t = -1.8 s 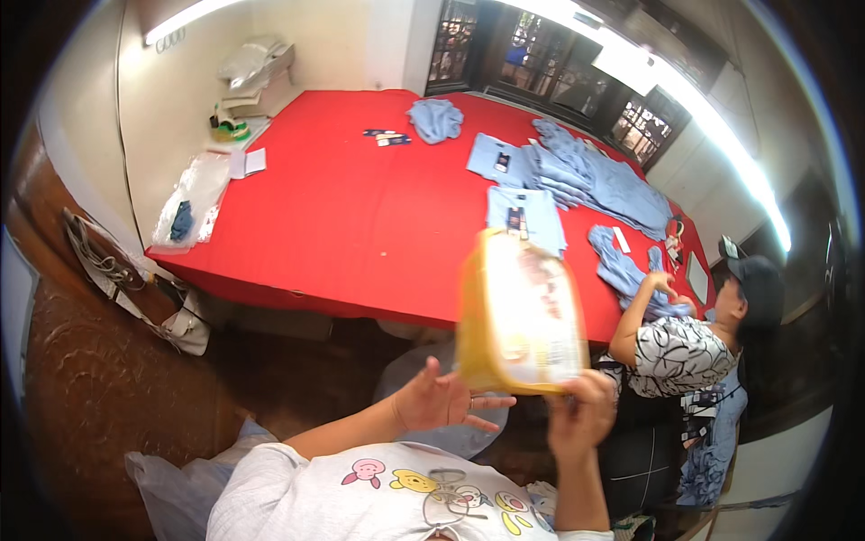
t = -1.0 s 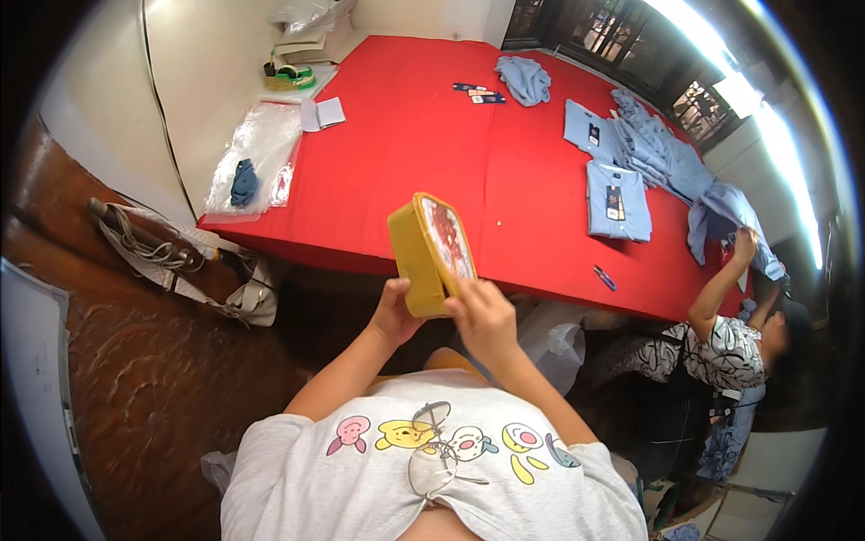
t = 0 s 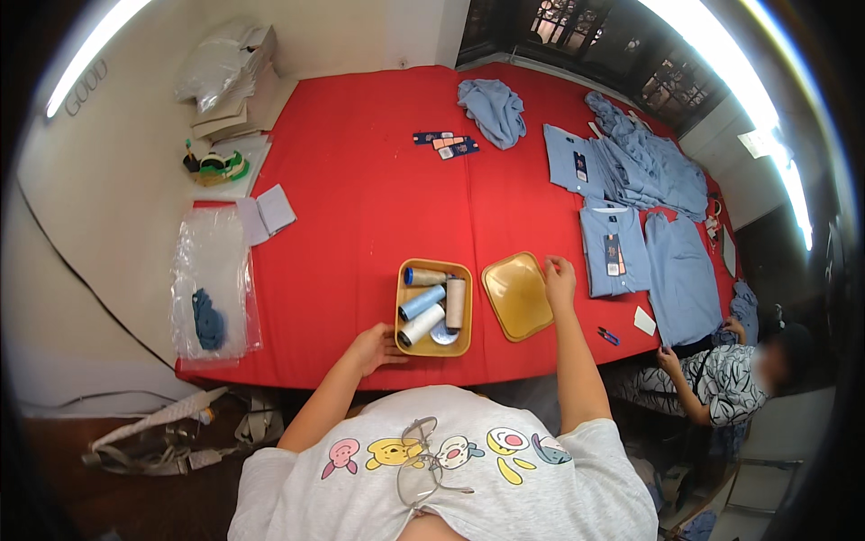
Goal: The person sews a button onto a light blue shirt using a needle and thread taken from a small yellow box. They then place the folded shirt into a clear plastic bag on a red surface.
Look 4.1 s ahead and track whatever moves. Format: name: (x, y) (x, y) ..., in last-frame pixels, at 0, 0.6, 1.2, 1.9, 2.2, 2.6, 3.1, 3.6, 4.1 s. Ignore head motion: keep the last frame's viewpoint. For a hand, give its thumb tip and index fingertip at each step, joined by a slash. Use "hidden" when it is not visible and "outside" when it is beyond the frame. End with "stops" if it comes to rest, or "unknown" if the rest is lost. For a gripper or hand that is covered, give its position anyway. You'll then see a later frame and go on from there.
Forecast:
light blue buttoned shirt: (492, 111) (503, 110) (412, 201) (413, 213) stops
sewing needle with thread: hidden hidden hidden hidden hidden hidden (443, 263) (458, 312) (469, 301)
left hand: (389, 324)/(405, 329) (261, 354)/(255, 241) (210, 319)/(224, 283) (418, 300)/(418, 292) (438, 282)/(438, 277) (442, 265)/(443, 267) (428, 247)/(433, 249) (422, 327)/(425, 330) (470, 318)/(477, 304)
right hand: (547, 262)/(551, 258) (495, 146)/(498, 144) (463, 193)/(454, 172) (476, 310)/(477, 295) (472, 286)/(474, 270) (467, 294)/(470, 271) (461, 273)/(455, 270) (502, 257)/(497, 265) (481, 253)/(480, 252)

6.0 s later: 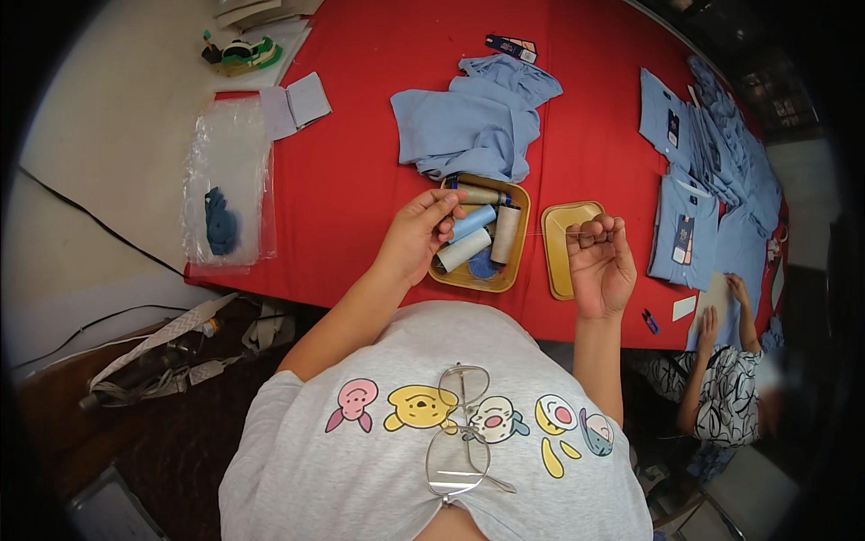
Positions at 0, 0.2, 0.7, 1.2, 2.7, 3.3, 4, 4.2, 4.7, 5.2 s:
sewing needle with thread: (520, 226) (529, 235) (515, 226) (519, 233) (516, 226) (517, 232) (518, 235) (519, 222) (504, 218) (501, 214)
left hand: (452, 198)/(463, 196) (466, 209)/(475, 211) (509, 235)/(515, 232) (513, 240)/(520, 236) (508, 227)/(510, 223) (511, 236)/(514, 234) (509, 236)/(506, 234) (502, 229)/(498, 225) (493, 216)/(491, 211) (491, 200)/(493, 201)
right hand: (622, 228)/(616, 220) (581, 223)/(577, 217) (521, 229)/(526, 214) (527, 230)/(525, 224) (527, 231)/(525, 221) (527, 235)/(524, 228) (534, 238)/(532, 230) (538, 232)/(538, 224) (517, 232)/(519, 231) (508, 228)/(512, 231)

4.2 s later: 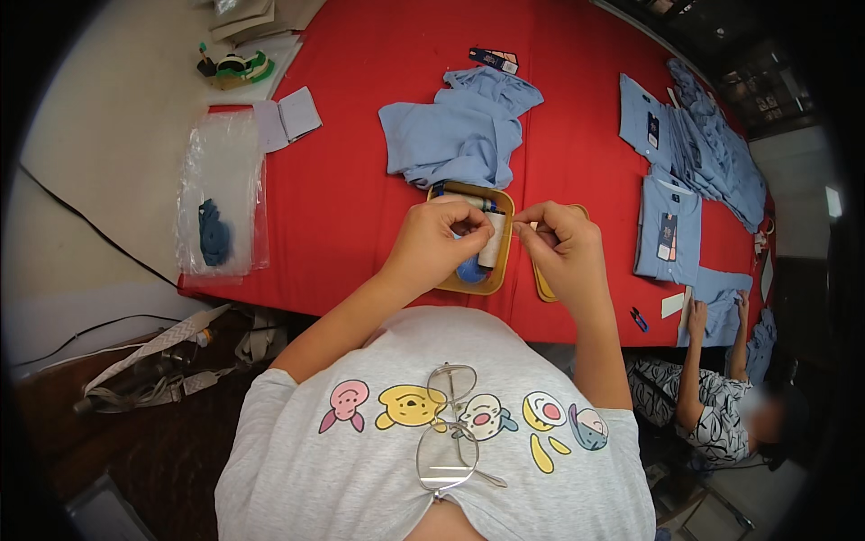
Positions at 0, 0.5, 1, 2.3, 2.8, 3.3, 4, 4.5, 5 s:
sewing needle with thread: (504, 223) (489, 219) (487, 215) (507, 214) (474, 228) (485, 229) (533, 203) (494, 220) (491, 211)
left hand: (489, 231)/(484, 227) (479, 218)/(477, 214) (476, 202)/(478, 203) (476, 223)/(478, 228) (469, 229)/(470, 230) (458, 229)/(456, 236) (419, 217)/(418, 225) (387, 230)/(380, 229) (381, 216)/(369, 212)
right hand: (522, 231)/(522, 224) (502, 231)/(504, 231) (493, 227)/(498, 231) (571, 193)/(556, 191) (485, 232)/(482, 219) (520, 229)/(510, 231) (645, 207)/(642, 201) (608, 218)/(601, 218) (604, 218)/(602, 217)

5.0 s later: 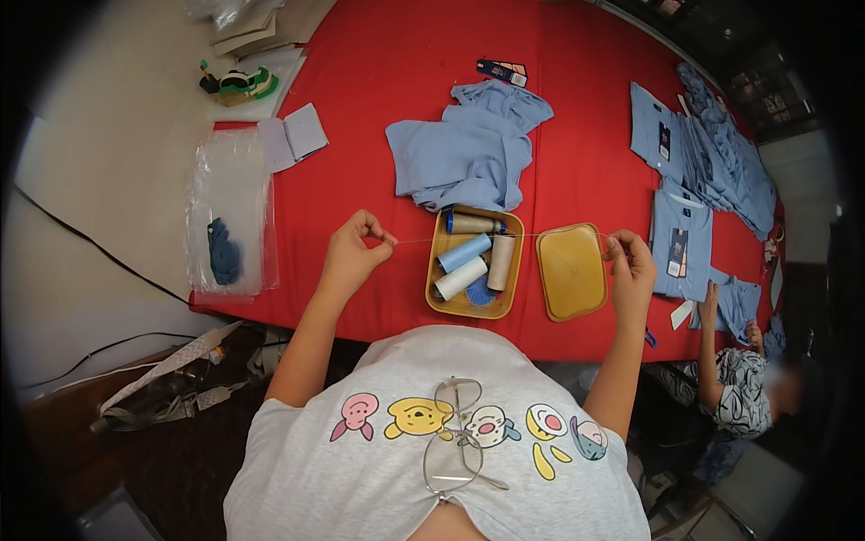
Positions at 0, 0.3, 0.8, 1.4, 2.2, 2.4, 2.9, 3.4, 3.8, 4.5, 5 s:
light blue buttoned shirt: (466, 150) (466, 150) (466, 150) (467, 152) (366, 116) (353, 151) (376, 165) (411, 200) (424, 227) (375, 223) (374, 213)
sewing needle with thread: (500, 237) (527, 231) (536, 227) hidden hidden hidden hidden hidden hidden hidden hidden
small pale sticker: hidden hidden hidden hidden (377, 126) (356, 163) (396, 145) (445, 187) (553, 213) (529, 314) (528, 317)
left hand: (389, 241)/(376, 237) (434, 249)/(423, 243) (440, 233)/(427, 227) (502, 160)/(499, 138) (245, 65)/(290, 35) (246, 100)/(286, 74) (306, 111)/(353, 88) (368, 149)/(415, 141) (373, 175)/(420, 165) (304, 249)/(292, 240) (433, 283)/(439, 279)
right hand: (614, 241)/(612, 239) (642, 214)/(638, 210) (653, 210)/(650, 212) (678, 214)/(676, 204) (436, 116)/(450, 86) (377, 181)/(388, 159) (409, 161)/(416, 151) (457, 182)/(449, 184) (569, 211)/(557, 210) (528, 320)/(534, 318) (576, 301)/(571, 296)

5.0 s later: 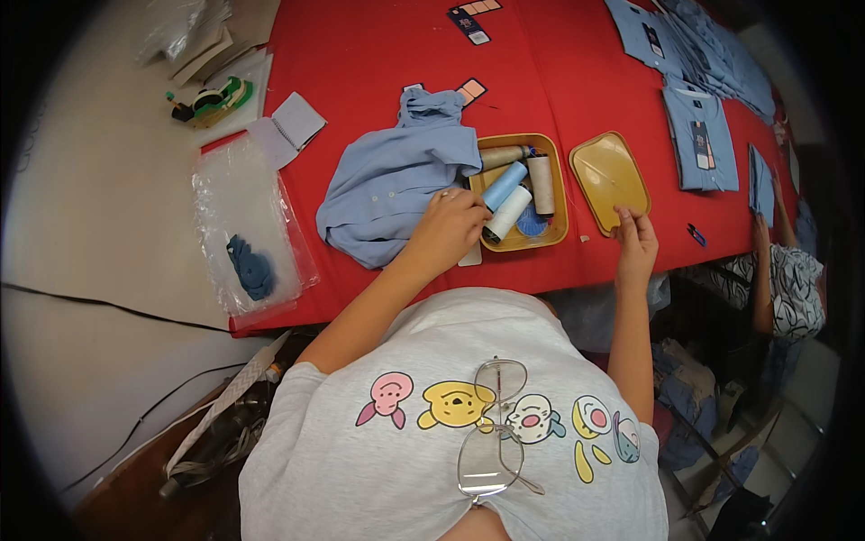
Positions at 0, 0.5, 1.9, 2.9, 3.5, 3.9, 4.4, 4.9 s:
light blue buttoned shirt: (396, 183) (396, 183) (396, 183) (424, 155) (430, 212) (421, 211) stops
sewing needle with thread: hidden (692, 242) (470, 238) hidden (448, 97) (417, 224) stops
left hand: (480, 227)/(485, 221) (481, 214)/(480, 216) (467, 251)/(462, 231) (359, 241)/(370, 188) (406, 237)/(423, 214) (404, 220)/(419, 212) stops
right hand: (627, 209)/(619, 205) (775, 325)/(773, 307) (489, 241)/(481, 229) outside (464, 93)/(462, 95) (431, 224)/(424, 215) stops

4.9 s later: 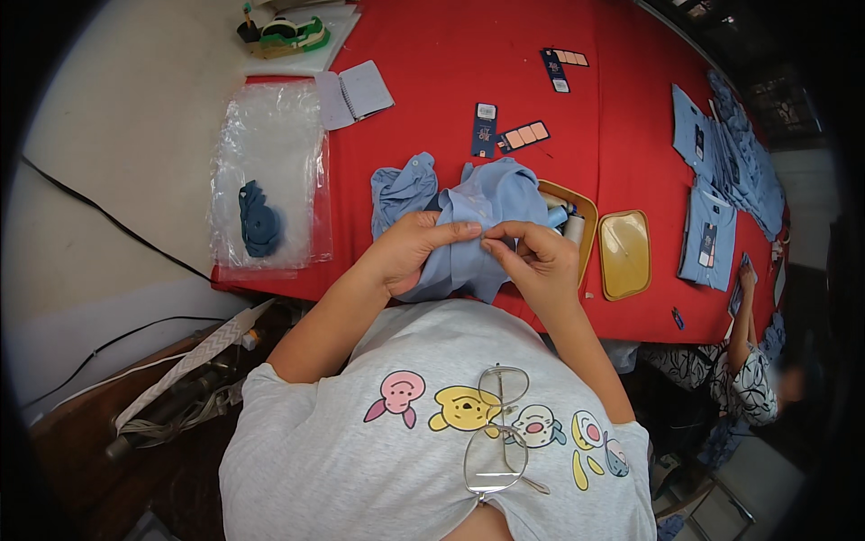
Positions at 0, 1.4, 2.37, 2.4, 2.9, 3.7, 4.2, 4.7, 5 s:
light blue buttoned shirt: (469, 220) (475, 248) stops
left hand: (475, 228)/(483, 227) (470, 281)/(468, 266) (466, 281)/(471, 263) (466, 281)/(472, 263) (469, 279)/(473, 261) (465, 276)/(471, 258) (466, 271)/(470, 254) stops
right hand: (490, 248)/(495, 234) (498, 256)/(486, 250) (499, 266)/(489, 257) (499, 266)/(489, 258) (500, 265)/(490, 257) (499, 265)/(488, 256) stops

